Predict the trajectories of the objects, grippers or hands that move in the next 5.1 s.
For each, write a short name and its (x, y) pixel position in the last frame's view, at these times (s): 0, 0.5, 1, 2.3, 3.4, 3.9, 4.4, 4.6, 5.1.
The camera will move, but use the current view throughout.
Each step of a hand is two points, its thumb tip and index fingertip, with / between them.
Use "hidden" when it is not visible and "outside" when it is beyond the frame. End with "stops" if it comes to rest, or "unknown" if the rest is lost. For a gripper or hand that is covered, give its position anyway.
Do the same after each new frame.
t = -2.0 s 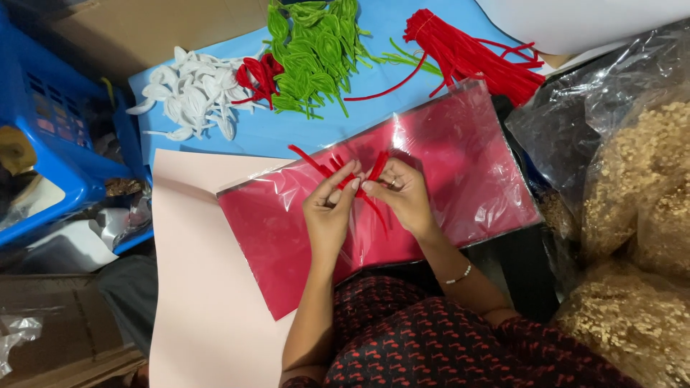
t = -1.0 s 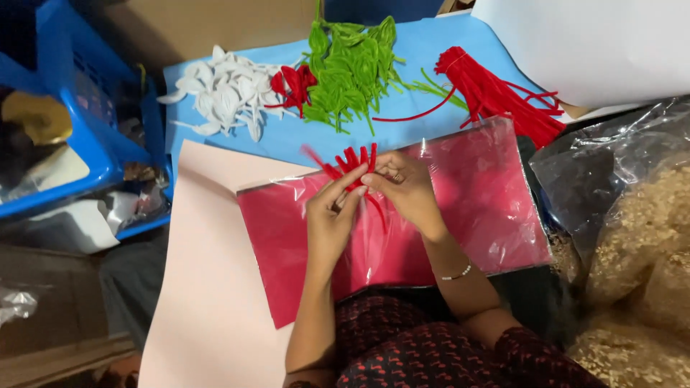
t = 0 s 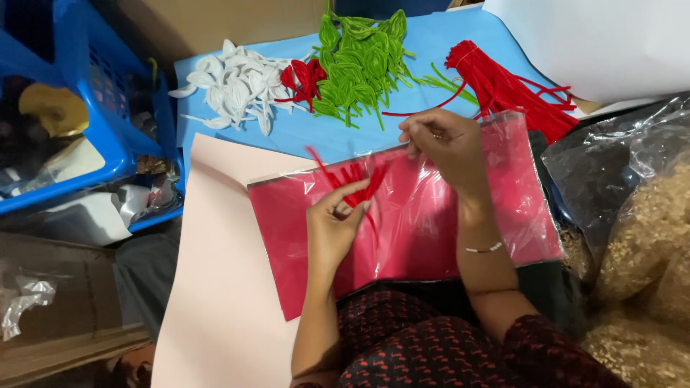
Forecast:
red pipe-cleaner petal: (351, 184) (359, 187) (372, 195) (384, 205) (360, 178) (375, 185) (390, 203) (392, 205) (382, 215)
left hand: (368, 206)/(365, 182) (374, 208)/(375, 190) (396, 211)/(397, 190) (396, 221)/(403, 204) (365, 194)/(366, 171) (377, 208)/(387, 188) (387, 230)/(399, 210) (386, 235)/(402, 216) (378, 238)/(394, 220)
right hand: (413, 128)/(405, 127) (381, 172)/(380, 159) (377, 173)/(370, 174) (380, 192)/(383, 190) (381, 173)/(383, 163) (391, 170)/(391, 163) (391, 200)/(386, 190) (386, 191)/(385, 189) (386, 208)/(383, 198)

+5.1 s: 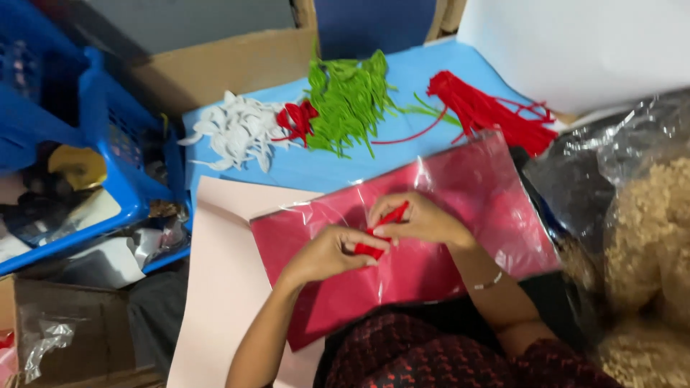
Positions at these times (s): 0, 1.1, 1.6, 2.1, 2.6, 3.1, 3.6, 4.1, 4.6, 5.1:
red pipe-cleaner petal: (373, 239) (346, 246) (333, 220) (328, 212) (329, 207) (322, 204) (329, 218) (304, 178) (330, 196) (340, 223)
left hand: (372, 261)/(385, 243) (339, 268)/(359, 248) (321, 241)/(333, 215) (341, 217)/(336, 205) (336, 214)/(336, 199) (332, 205)/(330, 197) (339, 223)/(339, 212) (312, 176)/(310, 168) (331, 191)/(334, 182) (342, 216)/(347, 210)
right hand: (376, 232)/(373, 222) (360, 246)/(351, 229) (354, 213)/(354, 201) (343, 212)/(343, 205) (347, 198)/(348, 189) (343, 193)/(342, 185) (343, 203)/(346, 200) (317, 182)/(309, 184) (343, 184)/(354, 186) (343, 203)/(345, 198)

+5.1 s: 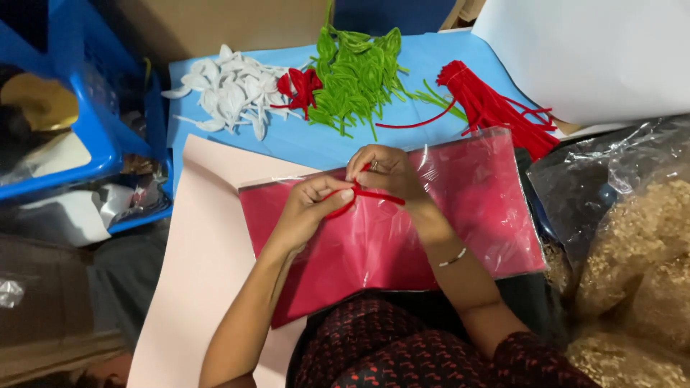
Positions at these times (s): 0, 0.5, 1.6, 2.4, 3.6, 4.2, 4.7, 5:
red pipe-cleaner petal: (345, 200) (357, 228) (347, 186) (347, 187) (361, 201) (368, 215) (355, 240) (367, 204)
left hand: (349, 193)/(353, 188) (366, 222)/(373, 216) (357, 186)/(355, 171) (355, 186)/(356, 176) (379, 201)/(372, 190) (371, 204)/(376, 199) (367, 228)/(371, 220) (336, 203)/(346, 184)
right hand: (352, 179)/(353, 175) (356, 206)/(358, 215) (362, 164)/(360, 167) (372, 172)/(394, 144) (380, 195)/(382, 188) (385, 205)/(384, 199) (369, 237)/(366, 239) (377, 213)/(376, 211)

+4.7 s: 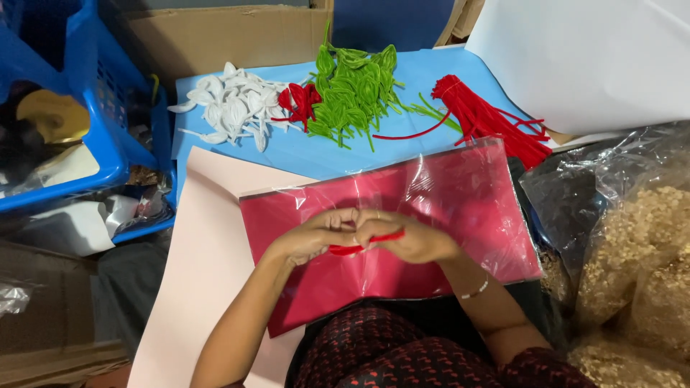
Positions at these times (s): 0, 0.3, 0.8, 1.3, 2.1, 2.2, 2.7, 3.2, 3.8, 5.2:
red pipe-cleaner petal: (350, 248) (362, 213) (340, 200) (356, 194) (356, 187) (358, 187) (362, 196) (364, 203) (369, 200) (362, 198)
left hand: (362, 236)/(366, 228) (332, 212)/(343, 194) (337, 198)/(333, 181) (347, 201)/(352, 181) (353, 191)/(354, 176) (353, 194)/(354, 180) (362, 210)/(360, 199) (354, 213)/(362, 222) (356, 213)/(364, 208) (366, 204)/(365, 200)
right hand: (363, 244)/(361, 247) (372, 222)/(372, 220) (366, 200)/(361, 186) (362, 188)/(366, 184) (363, 181)/(365, 174) (355, 187)/(362, 173) (355, 187)/(356, 173) (374, 203)/(373, 186) (394, 183)/(397, 189) (363, 191)/(357, 179)

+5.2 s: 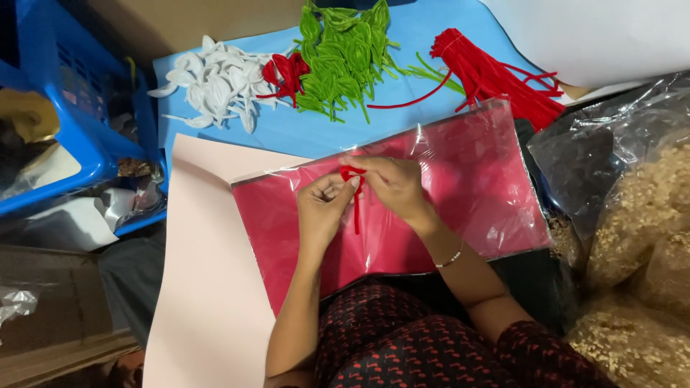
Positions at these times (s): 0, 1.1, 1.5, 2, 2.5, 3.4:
red pipe-cleaner petal: (353, 177) (350, 174) (354, 178) (342, 163) (336, 165) (310, 177)
left hand: (358, 182)/(356, 178) (337, 172)/(345, 153) (343, 176)/(354, 158) (330, 164)/(331, 149) (349, 175)/(335, 156) (324, 185)/(322, 174)
right hand: (352, 169)/(345, 157) (361, 164)/(359, 156) (364, 163)/(361, 161) (352, 197)/(348, 189) (350, 199)/(354, 191) (341, 213)/(345, 222)

